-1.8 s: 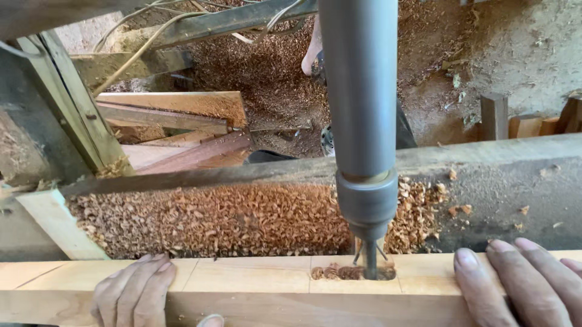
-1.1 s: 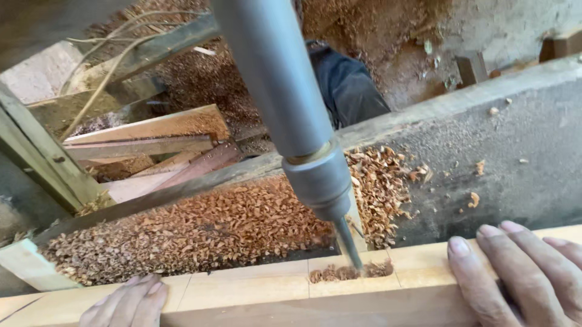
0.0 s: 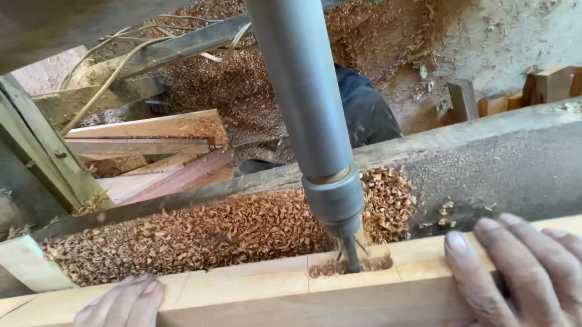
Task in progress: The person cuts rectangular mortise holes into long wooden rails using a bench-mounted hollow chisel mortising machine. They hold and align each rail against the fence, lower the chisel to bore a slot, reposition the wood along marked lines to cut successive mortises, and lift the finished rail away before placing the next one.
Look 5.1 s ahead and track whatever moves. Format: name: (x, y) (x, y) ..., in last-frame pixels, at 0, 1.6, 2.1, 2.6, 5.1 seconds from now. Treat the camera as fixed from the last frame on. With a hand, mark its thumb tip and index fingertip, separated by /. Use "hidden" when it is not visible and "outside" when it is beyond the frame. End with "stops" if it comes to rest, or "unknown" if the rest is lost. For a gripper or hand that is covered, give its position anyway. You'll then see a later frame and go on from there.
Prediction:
long pale wooden rail: (310, 293) (298, 296) (318, 293) (331, 310) (343, 280)
left hand: (153, 295)/(151, 288) outside/(147, 303) outside/(154, 286) (179, 303)/(178, 299) (185, 284)/(178, 274)
right hand: (463, 266)/(453, 242) (438, 268)/(426, 224) unknown

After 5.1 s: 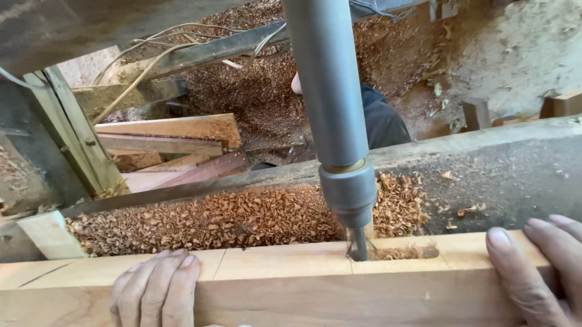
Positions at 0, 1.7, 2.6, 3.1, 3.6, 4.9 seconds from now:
long pale wooden rail: (347, 280) (364, 300) (334, 292) (303, 290) (323, 290) (319, 295)
left hand: (195, 272)/(189, 261) (213, 289)/(214, 286) unknown
right hand: (493, 278)/(496, 239) (467, 321)/(508, 256) (477, 286)/(477, 250) (455, 274)/(438, 245) (451, 286)/(453, 246) (413, 325)/(469, 255)

